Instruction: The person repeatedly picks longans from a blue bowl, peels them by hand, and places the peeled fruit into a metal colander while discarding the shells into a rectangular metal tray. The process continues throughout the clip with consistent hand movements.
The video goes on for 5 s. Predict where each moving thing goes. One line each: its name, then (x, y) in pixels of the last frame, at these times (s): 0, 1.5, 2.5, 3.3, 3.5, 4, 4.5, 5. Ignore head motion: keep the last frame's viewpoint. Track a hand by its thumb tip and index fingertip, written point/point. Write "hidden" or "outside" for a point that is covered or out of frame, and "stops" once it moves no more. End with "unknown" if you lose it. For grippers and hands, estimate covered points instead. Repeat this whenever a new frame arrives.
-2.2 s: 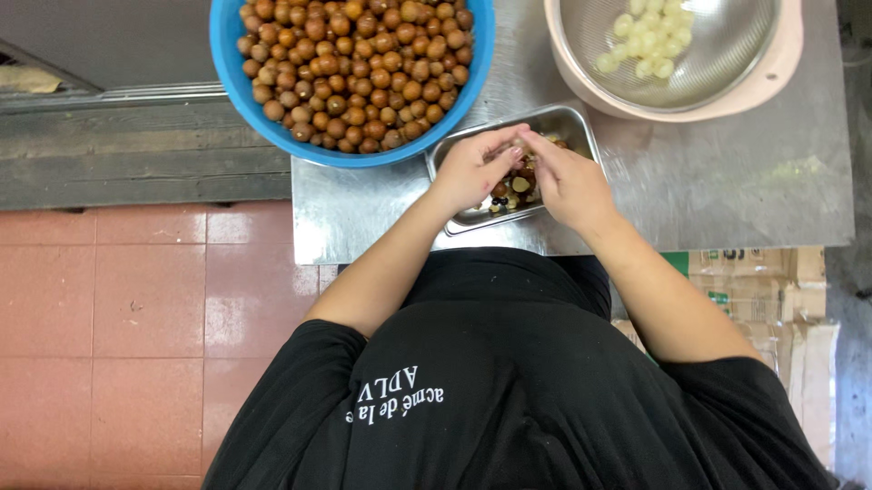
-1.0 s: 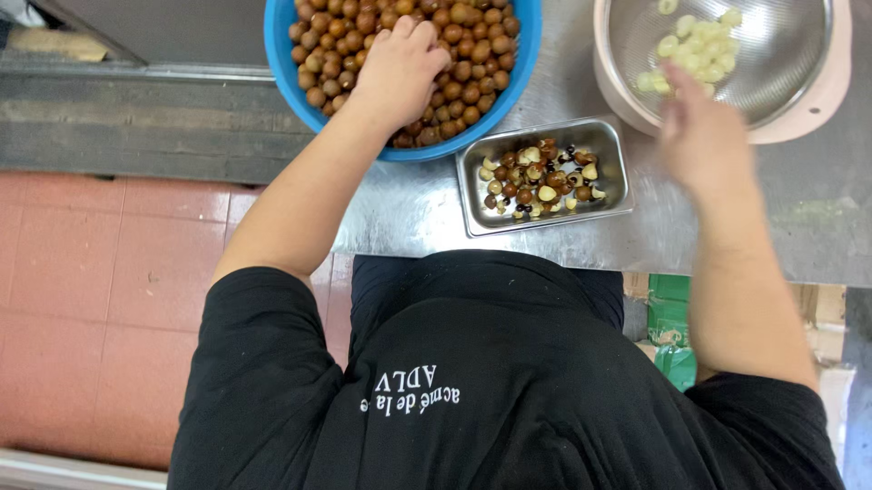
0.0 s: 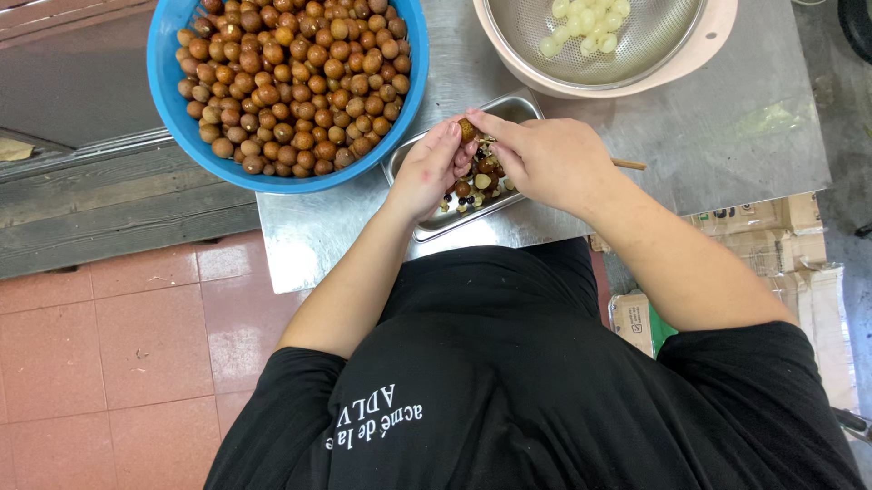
thin wooden-handled pitting tool: (572, 154) (479, 149) (526, 173) (525, 171) hidden hidden hidden hidden
longan: (466, 129) (458, 137) (459, 152) (458, 156) (459, 150) (456, 152) (470, 154) hidden
left hand: (455, 128)/(478, 118) (459, 148)/(465, 117) (454, 141)/(457, 160) (454, 138)/(451, 167) (450, 131)/(451, 167) (448, 131)/(465, 160) (461, 156)/(471, 137) (467, 131)/(469, 117)
right hand: (499, 151)/(473, 112) (480, 155)/(478, 154) (471, 163)/(483, 161) (469, 170)/(479, 170) (466, 164)/(471, 172) (472, 160)/(469, 174) (476, 159)/(476, 175) (507, 171)/(505, 133)

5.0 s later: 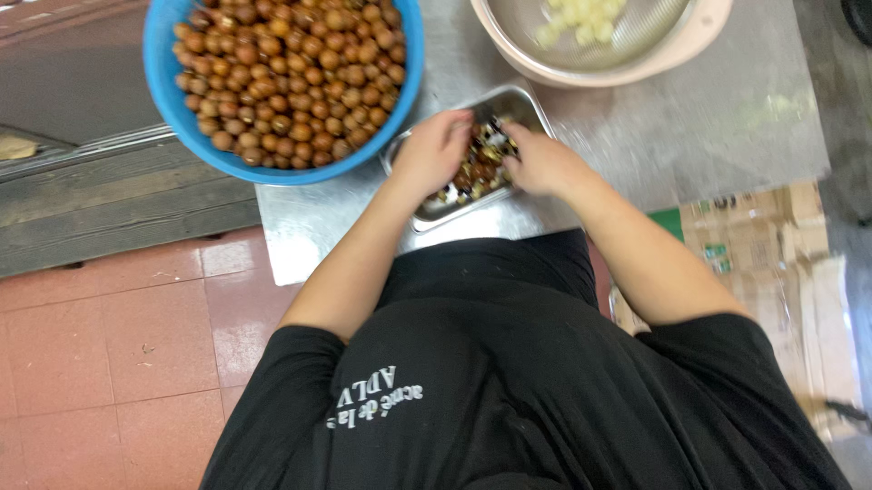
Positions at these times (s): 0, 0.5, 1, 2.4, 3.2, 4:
left hand: (465, 124)/(467, 109) (345, 40)/(344, 14) (325, 17)/outside (462, 141)/(475, 151) (464, 142)/(478, 126) (454, 142)/(458, 135)
right hand: (506, 163)/(503, 126) (541, 173)/(535, 143) (511, 175)/(495, 162) (486, 132)/(476, 120) (481, 147)/(479, 148) (474, 149)/(479, 148)

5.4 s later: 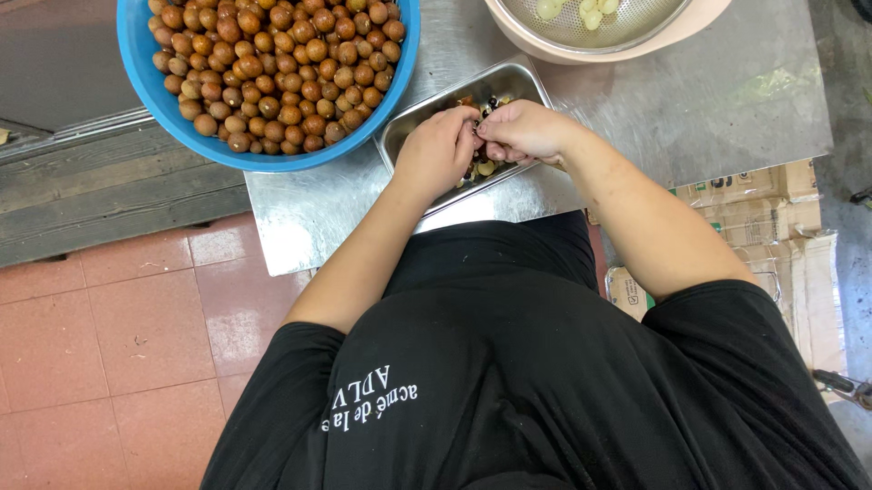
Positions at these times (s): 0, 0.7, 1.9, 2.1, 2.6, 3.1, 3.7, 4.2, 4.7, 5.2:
thin wooden-handled pitting tool: hidden hidden hidden hidden (509, 101) (558, 130) (546, 122) (486, 124) (481, 123) (477, 130)
longan: hidden hidden hidden hidden (408, 31) (464, 106) (466, 115) (461, 113) (460, 117) (462, 121)
left hand: (471, 126)/(475, 115) (457, 122)/(468, 113) (392, 33)/(404, 27) outside (396, 32)/(406, 12) (451, 111)/(467, 87) (462, 114)/(476, 101) (456, 121)/(461, 94) (462, 125)/(466, 97) (461, 120)/(471, 105)
right hand: (479, 130)/(479, 148) (470, 124)/(469, 146) outside (600, 39)/outside (499, 112)/(483, 90) (493, 128)/(467, 90) (485, 119)/(467, 99) (491, 130)/(493, 115) (482, 124)/(485, 120) (473, 131)/(479, 128)

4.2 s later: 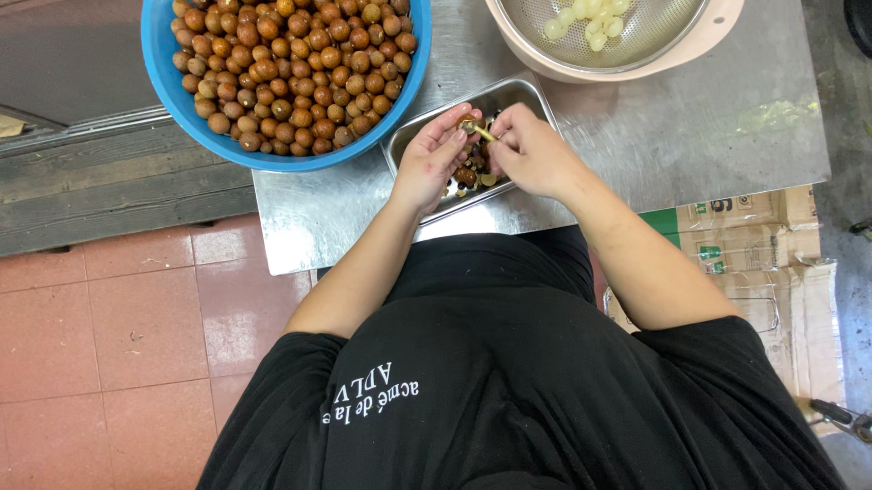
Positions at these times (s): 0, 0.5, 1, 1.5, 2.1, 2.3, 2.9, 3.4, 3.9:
thin wooden-handled pitting tool: (490, 137) (486, 136) (481, 142) (523, 171) (526, 163) (530, 161) (510, 145) (494, 132) (511, 110)
longan: (467, 125) (466, 129) (468, 134) (458, 150) (460, 139) (461, 148) (462, 145) (469, 131) (448, 110)
left hand: (461, 133)/(468, 107) (468, 137)/(473, 111) (466, 132)/(477, 118) (452, 103)/(462, 153) (454, 119)/(461, 131) (454, 113)/(462, 163) (452, 108)/(465, 159) (466, 138)/(470, 125) (441, 112)/(453, 99)
right hand: (495, 143)/(498, 129) (487, 137)/(490, 133) (478, 143)/(484, 140) (470, 159)/(482, 154) (472, 149)/(482, 145) (472, 156)/(484, 157) (478, 144)/(475, 159) (478, 138)/(483, 130) (492, 116)/(492, 118)

